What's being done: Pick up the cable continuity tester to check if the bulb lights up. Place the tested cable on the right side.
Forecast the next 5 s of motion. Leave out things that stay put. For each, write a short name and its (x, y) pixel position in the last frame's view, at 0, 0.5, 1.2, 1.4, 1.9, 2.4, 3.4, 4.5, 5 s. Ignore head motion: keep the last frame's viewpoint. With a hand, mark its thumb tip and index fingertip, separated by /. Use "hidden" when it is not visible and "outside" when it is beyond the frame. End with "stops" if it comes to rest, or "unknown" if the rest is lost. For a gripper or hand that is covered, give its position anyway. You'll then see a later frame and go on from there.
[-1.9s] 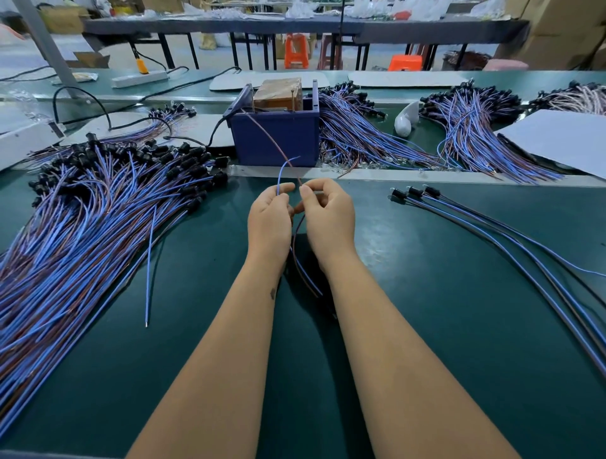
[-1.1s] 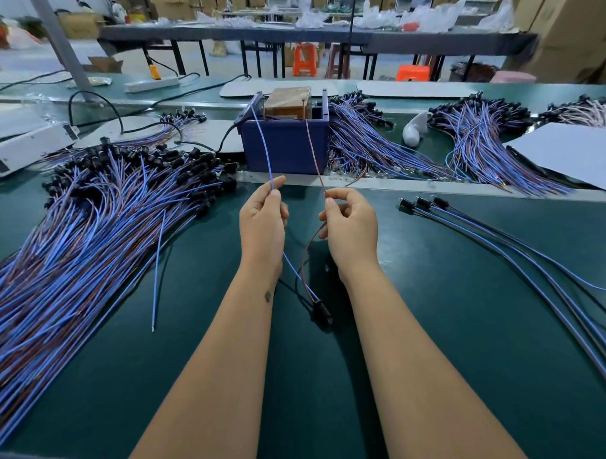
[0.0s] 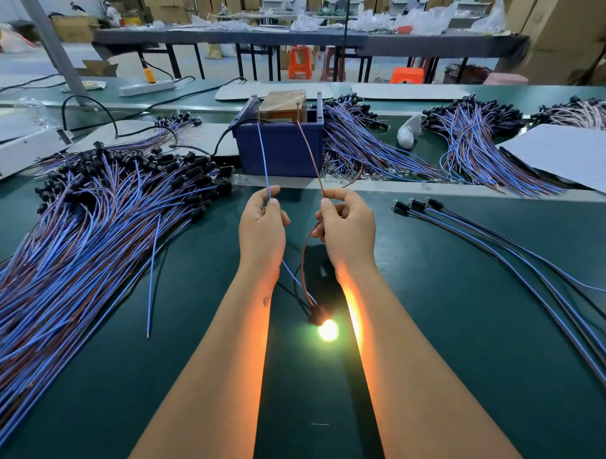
blue and brown cable with bulb socket: (278, 232) (279, 233) (291, 209) (300, 200) (357, 257) (461, 265) (501, 272) stops
blue and brown cable with bulb socket: hidden hidden hidden hidden hidden hidden hidden (231, 267) (254, 224)
left hand: (270, 201)/(280, 187) (275, 200)/(288, 190) (280, 194)/(284, 200) (286, 196)/(280, 198) (336, 261)/(352, 257) (343, 249)/(353, 248) (251, 219)/(247, 211) (300, 209)/(315, 193) (351, 245)/(369, 224)
right hand: (328, 200)/(322, 192) (327, 200)/(320, 191) (289, 224)/(286, 200) (310, 196)/(301, 193) (353, 199)/(343, 212) (424, 217)/(425, 233) (330, 229)/(325, 226) (312, 206)/(299, 217) (353, 190)/(319, 202)

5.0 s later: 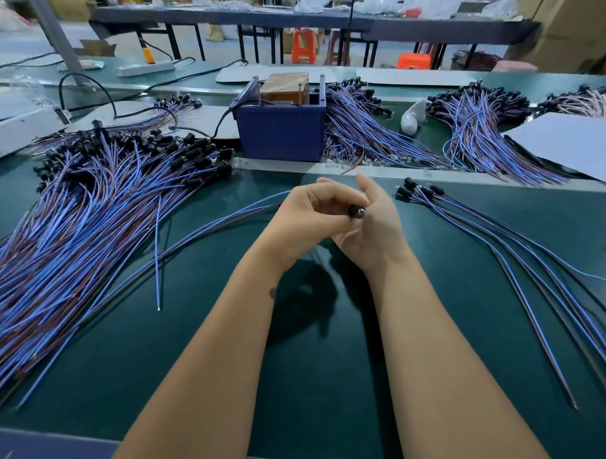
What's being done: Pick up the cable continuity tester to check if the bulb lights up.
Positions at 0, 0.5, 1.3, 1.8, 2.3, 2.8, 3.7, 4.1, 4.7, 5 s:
blue and brown cable with bulb socket: (254, 205) (299, 177) (329, 176) (323, 172) (338, 182) (317, 194) (320, 208) (325, 208) stops
left hand: (350, 228)/(368, 207) (343, 285)/(361, 279) (255, 204)/(269, 190) (275, 202)/(296, 201) (276, 190)/(295, 191) (292, 179)/(313, 185) (297, 182)/(302, 186) (284, 179)/(295, 181) (281, 179)/(292, 182) (277, 178)/(289, 182)
right hand: (354, 174)/(319, 185) (339, 188)/(338, 182) (351, 201)/(341, 182) (329, 199)/(322, 181) (342, 205)/(329, 191) (321, 212)/(307, 201) (320, 189)/(314, 190) (327, 191)/(321, 192) (329, 194)/(322, 195) (331, 193)/(324, 193)

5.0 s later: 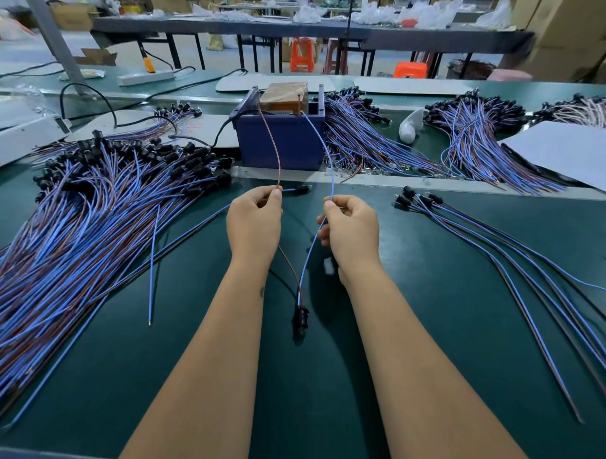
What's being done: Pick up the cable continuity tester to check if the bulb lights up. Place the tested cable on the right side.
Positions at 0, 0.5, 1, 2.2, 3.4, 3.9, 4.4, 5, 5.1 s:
blue and brown cable with bulb socket: (325, 219) (323, 218) (323, 219) (322, 219) (392, 239) (513, 250) (522, 271) hidden hidden
blue and brown cable with bulb socket: (167, 249) (167, 249) (167, 249) (167, 249) (167, 249) hidden hidden (195, 241) (205, 239)
left hand: (276, 188)/(289, 192) (274, 188)/(286, 191) (274, 186)/(285, 187) (275, 185)/(286, 187) (376, 257)/(389, 250) (386, 254)/(400, 254) (320, 208)/(330, 209) (263, 216)/(259, 199) (262, 217)/(263, 197)
right hand: (331, 202)/(324, 202) (329, 201)/(323, 201) (328, 202)/(320, 200) (326, 201)/(318, 198) (409, 186)/(394, 196) (479, 200)/(478, 213) (371, 208)/(373, 197) (297, 216)/(288, 210) (300, 216)/(290, 208)

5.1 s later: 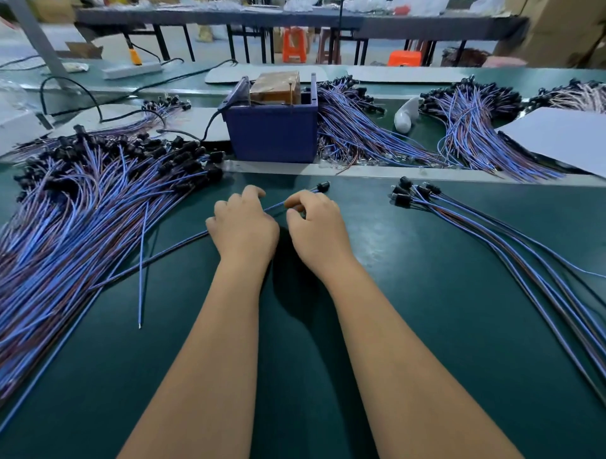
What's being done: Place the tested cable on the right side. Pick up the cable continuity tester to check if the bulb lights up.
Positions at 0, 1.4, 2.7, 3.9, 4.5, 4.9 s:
blue and brown cable with bulb socket: (194, 238) (276, 180) (296, 211) (269, 222) stops
left hand: (255, 212)/(255, 192) (247, 162)/(274, 178) (287, 195)/(298, 189) (253, 202)/(268, 189) (253, 197)/(263, 181) (249, 197)/(258, 179)
right hand: (294, 210)/(284, 203) (312, 178)/(292, 203) (302, 198)/(289, 198) (325, 196)/(317, 173) (325, 191)/(315, 169) (325, 190)/(316, 169)

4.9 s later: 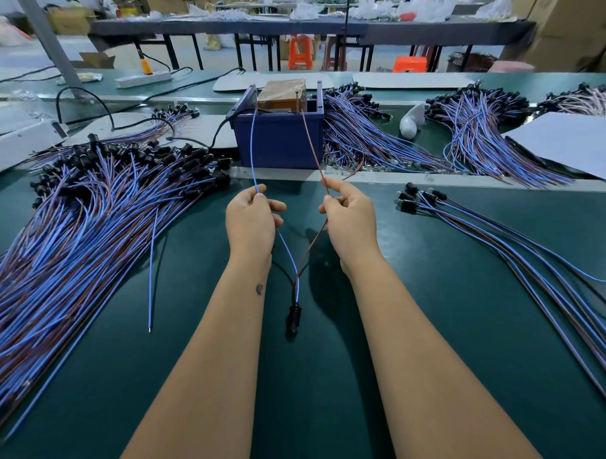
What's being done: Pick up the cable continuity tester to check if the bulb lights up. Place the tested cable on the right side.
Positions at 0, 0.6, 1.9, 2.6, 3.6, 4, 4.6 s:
blue and brown cable with bulb socket: (275, 225) (277, 227) (304, 200) (489, 260) (480, 270) stops
left hand: (256, 203)/(265, 185) (260, 201)/(269, 185) (312, 201)/(311, 198) (354, 251)/(367, 243) (253, 211)/(248, 194) (196, 224)/(174, 186) (200, 220)/(213, 209)
right hand: (331, 196)/(322, 175) (325, 197)/(317, 176) (347, 181)/(329, 189) (429, 203)/(430, 223) (343, 217)/(328, 216) (336, 216)/(319, 217) (332, 218)/(316, 220)

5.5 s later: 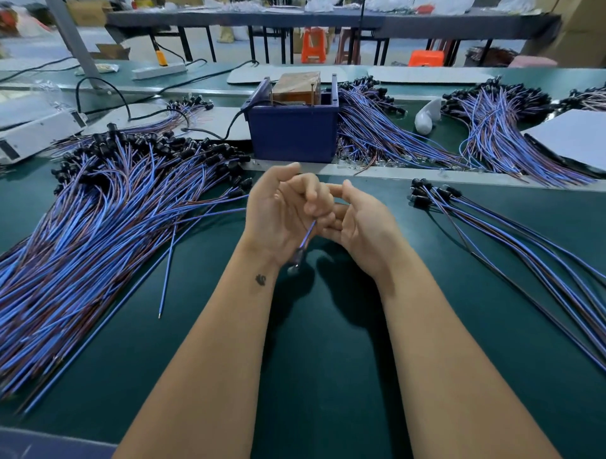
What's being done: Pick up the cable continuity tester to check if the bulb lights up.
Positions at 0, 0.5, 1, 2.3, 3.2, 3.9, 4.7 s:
blue and brown cable with bulb socket: (311, 227) (328, 168) (320, 200) (345, 207) stops
left hand: (303, 169)/(318, 201) (308, 184)/(323, 200) (315, 179)/(327, 173) (283, 177)/(285, 167) (276, 172)/(278, 163) (273, 173)/(276, 163) (267, 174)/(271, 166)
right hand: (339, 184)/(310, 193) (353, 182)/(347, 169) (316, 211)/(310, 211) (346, 183)/(341, 183) (349, 183)/(345, 184) (345, 186)/(339, 183) (346, 187)/(338, 181)

